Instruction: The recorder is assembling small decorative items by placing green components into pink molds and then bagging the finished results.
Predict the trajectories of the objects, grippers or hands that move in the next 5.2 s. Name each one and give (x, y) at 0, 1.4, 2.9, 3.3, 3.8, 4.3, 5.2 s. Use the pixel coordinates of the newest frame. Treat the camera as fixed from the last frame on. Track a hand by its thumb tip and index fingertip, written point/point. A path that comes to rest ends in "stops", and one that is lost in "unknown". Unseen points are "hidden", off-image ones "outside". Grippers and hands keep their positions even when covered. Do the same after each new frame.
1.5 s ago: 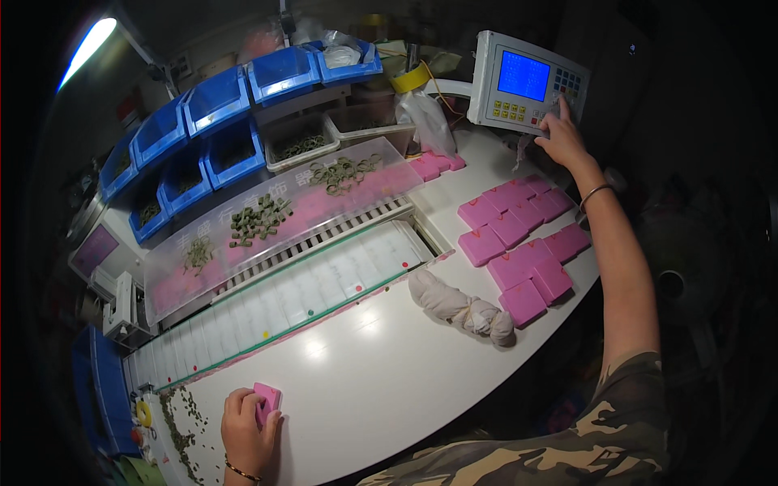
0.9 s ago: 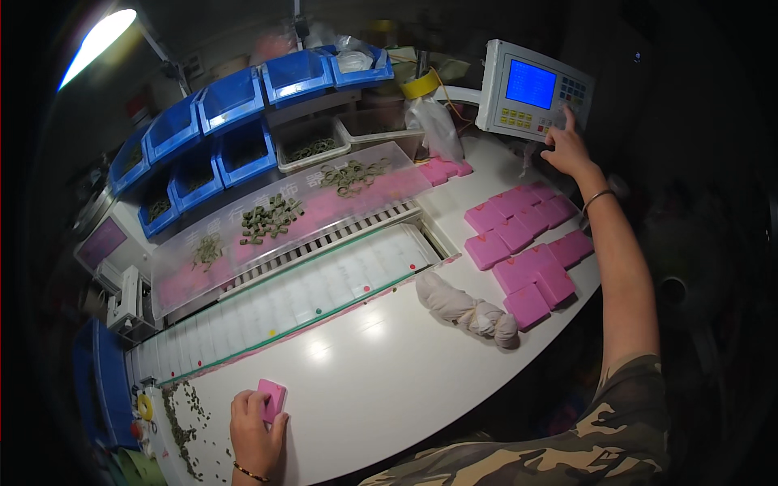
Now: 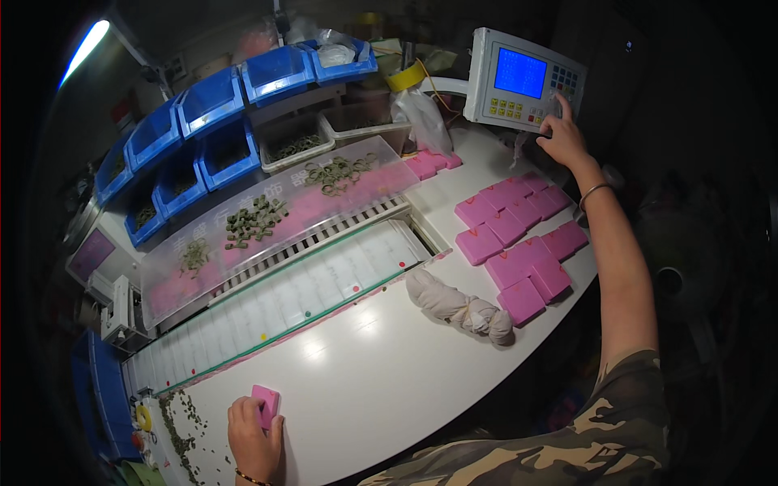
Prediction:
left hand: (276, 422)/(259, 407) (137, 399)/(139, 400) (133, 435)/(119, 427) (131, 437)/(122, 430) (131, 435)/(121, 428) (130, 435)/(119, 428) (182, 403)/(170, 396)
right hand: (541, 141)/(547, 133) (560, 156)/(558, 145) (538, 138)/(542, 126) (544, 143)/(547, 133) (555, 157)/(557, 143) (550, 173)/(553, 160) (521, 173)/(517, 150)

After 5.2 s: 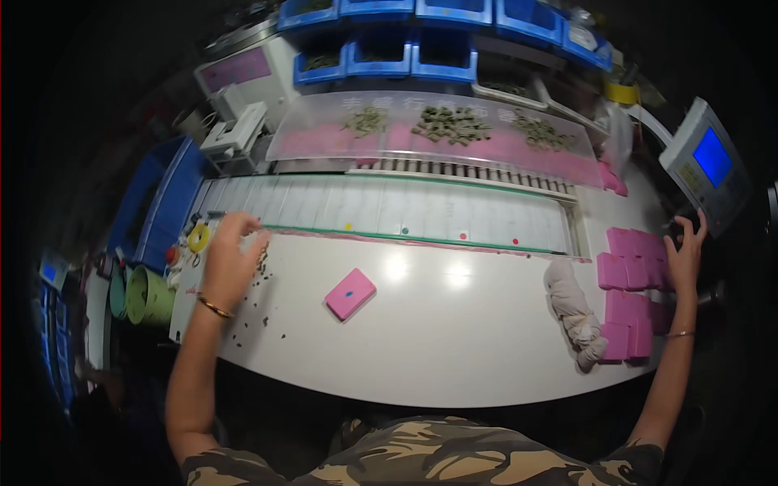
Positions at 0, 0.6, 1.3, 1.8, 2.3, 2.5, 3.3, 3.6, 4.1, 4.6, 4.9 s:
small pink mold with blue dot: (350, 294) (322, 202) (296, 187) (296, 187) (296, 187) (296, 187) (296, 187) (296, 187) (296, 187) hidden hidden
left hand: (256, 245)/(248, 232) (334, 219)/(319, 207) (430, 302)/(419, 250) (337, 282)/(315, 238) (329, 362)/(306, 318) (319, 376)/(307, 340) (315, 388)/(314, 359) (308, 393)/(308, 364) (301, 394)/(301, 369) unknown
right hand: (670, 238)/(678, 217) (576, 290)/(582, 260) (528, 325)/(533, 301) (486, 342)/(494, 292) (378, 386)/(356, 355) outside outside (362, 478)/outside (382, 459)/(345, 475) (386, 458)/(339, 477) (365, 451)/(324, 467)

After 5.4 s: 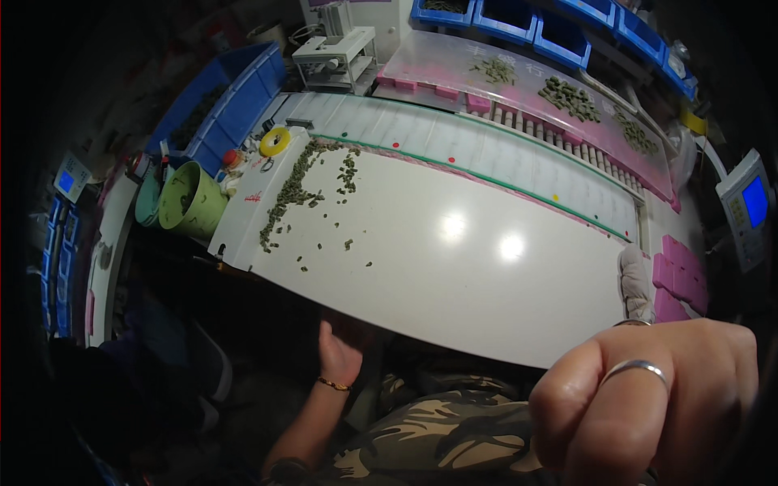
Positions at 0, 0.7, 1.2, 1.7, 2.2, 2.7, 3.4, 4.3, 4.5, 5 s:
tied white cloth pouch: (636, 292) (636, 292) (636, 292) (636, 292) (636, 292) (636, 292) (636, 292) (636, 292) (636, 292) (653, 321)
pile of small green scraps: (301, 187) (301, 187) (301, 187) (301, 187) (300, 188) (299, 194) (269, 259) hidden hidden hidden
white desk drawer: hidden (410, 345) (384, 343) (373, 345) stops
left hand: (325, 311)/(349, 301) (308, 302)/(334, 295) (304, 321)/(332, 315) (280, 326)/(271, 313) (266, 278)/(245, 263) (243, 284)/(243, 267) (248, 279)/(246, 261) (283, 313)/(300, 287) (265, 308)/(285, 283) (354, 276)/(302, 224)
right hand: (607, 335)/(612, 336) (548, 393)/(554, 385) outside (345, 285)/(336, 246) (323, 209)/(344, 146) (302, 173)/(313, 138) (263, 238)/(269, 232) (332, 335)/(320, 323) (358, 340)/(343, 319) (604, 266)/(628, 242)

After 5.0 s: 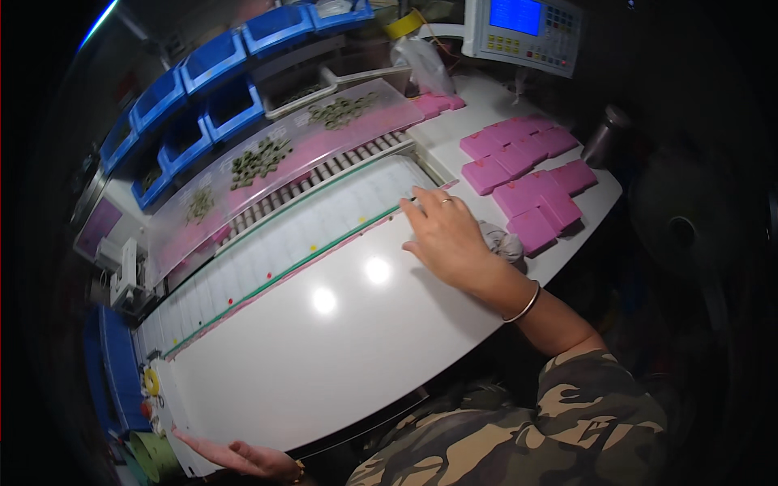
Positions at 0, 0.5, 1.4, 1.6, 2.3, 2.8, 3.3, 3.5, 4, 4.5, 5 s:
tied white cloth pouch: (496, 241) (451, 248) (464, 249) stops
row of pink molds with red lettering: (399, 117) (399, 117) (399, 123) (400, 126) (402, 132) (421, 162) (352, 219) (322, 256) (265, 318) stops
large pink mold with yellow interior: hidden hidden hidden hidden hidden (395, 187) (325, 257) (291, 291) (227, 349) stops
row of several pink molds: (225, 213) (225, 213) (225, 213) (225, 213) (225, 213) (225, 213) (225, 213) (225, 213) (225, 213) (235, 210) (249, 203)
left hand: (225, 445)/(184, 436) (424, 262)/(421, 211) (338, 161)/(319, 143) (340, 160)/(320, 142) (394, 153)/(371, 125) (417, 196)/(380, 165) (332, 288)/(290, 251) (296, 324)/(258, 284) (225, 364)/(198, 323) (199, 261)/(169, 251) (225, 237)/(207, 224)
right hand: (404, 249)/(404, 208) (448, 257)/(445, 225) (450, 110)/(462, 100) (442, 106)/(456, 98) (447, 103)/(468, 90) (460, 122)/(474, 112) (407, 166)/(424, 144) (395, 201)/(408, 171) (363, 285)/(351, 228) (276, 225)/(285, 168) (275, 208)/(274, 173)

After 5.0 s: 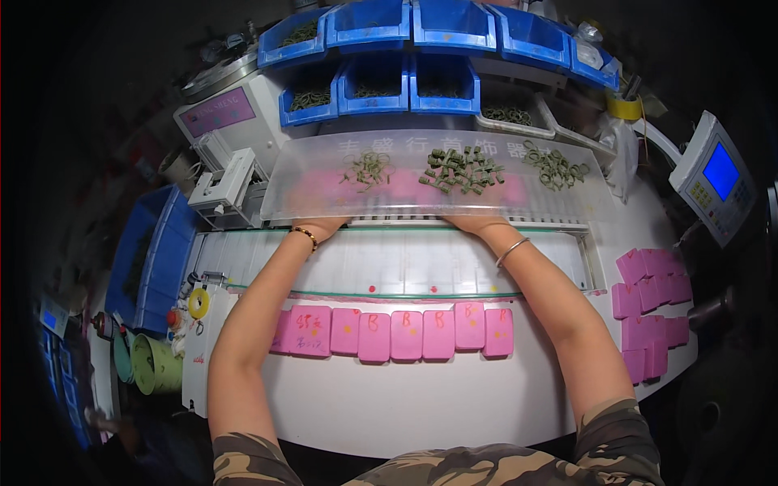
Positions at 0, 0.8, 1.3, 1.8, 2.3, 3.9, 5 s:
large pink mold with yellow interior: (310, 330) (310, 330) (313, 324) (360, 330) (458, 376) (418, 352) (202, 381)
row of several pink molds: (407, 188) (425, 177) stops
small green molded piece: hidden hidden hidden hidden hidden (438, 380) (489, 358)
left hand: (363, 207)/(348, 181) (364, 207)/(339, 183) (323, 341)/(316, 286) (354, 364)/(348, 299) (473, 410)/(455, 315) (383, 324)/(416, 335) (177, 368)/(182, 377)
right hand: (431, 209)/(444, 173) (504, 183)/(521, 173) (499, 198)/(513, 180) (450, 349)/(442, 292) (453, 420)/(454, 350) (457, 393)/(463, 391) (487, 364)/(480, 349)

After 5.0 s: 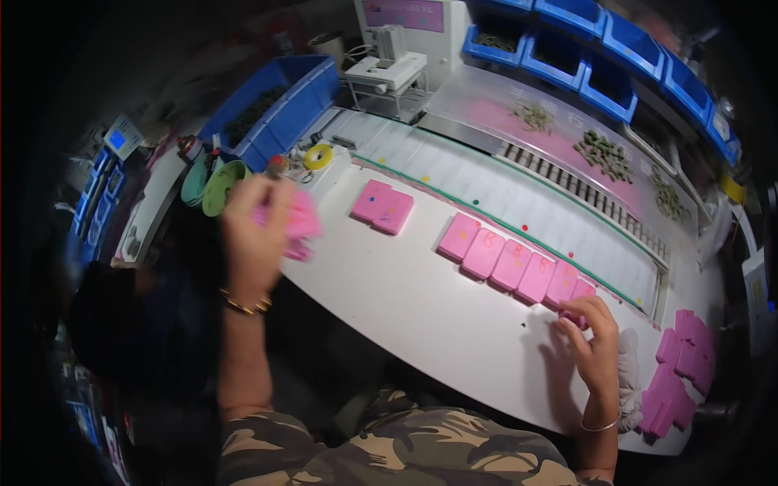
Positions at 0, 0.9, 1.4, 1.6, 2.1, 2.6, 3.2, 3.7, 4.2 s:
tied white cloth pouch: (628, 379) (628, 379) (628, 379) (625, 370) (621, 361) (680, 323) (660, 320) (583, 345) (629, 354)
large pink mold with yellow interior: (289, 221) (562, 311) (546, 284) (539, 286) (537, 303) (552, 324) (547, 300) (550, 283) (535, 268)
left hand: (284, 189)/(280, 201) (568, 289)/(585, 296) (530, 221)/(564, 259) (531, 224)/(558, 265) (524, 242)/(555, 282) (555, 268)/(572, 311) (538, 238)/(570, 283) (539, 254)/(565, 260) (496, 219)/(554, 247)
right hand: (562, 324)/(565, 306) (563, 328)/(568, 307) (568, 358)/(565, 340) (630, 352)/(649, 322) (609, 371)/(634, 326) (654, 359)/(675, 315) (631, 335)/(646, 294) (569, 361)/(555, 322) (628, 348)/(633, 311)

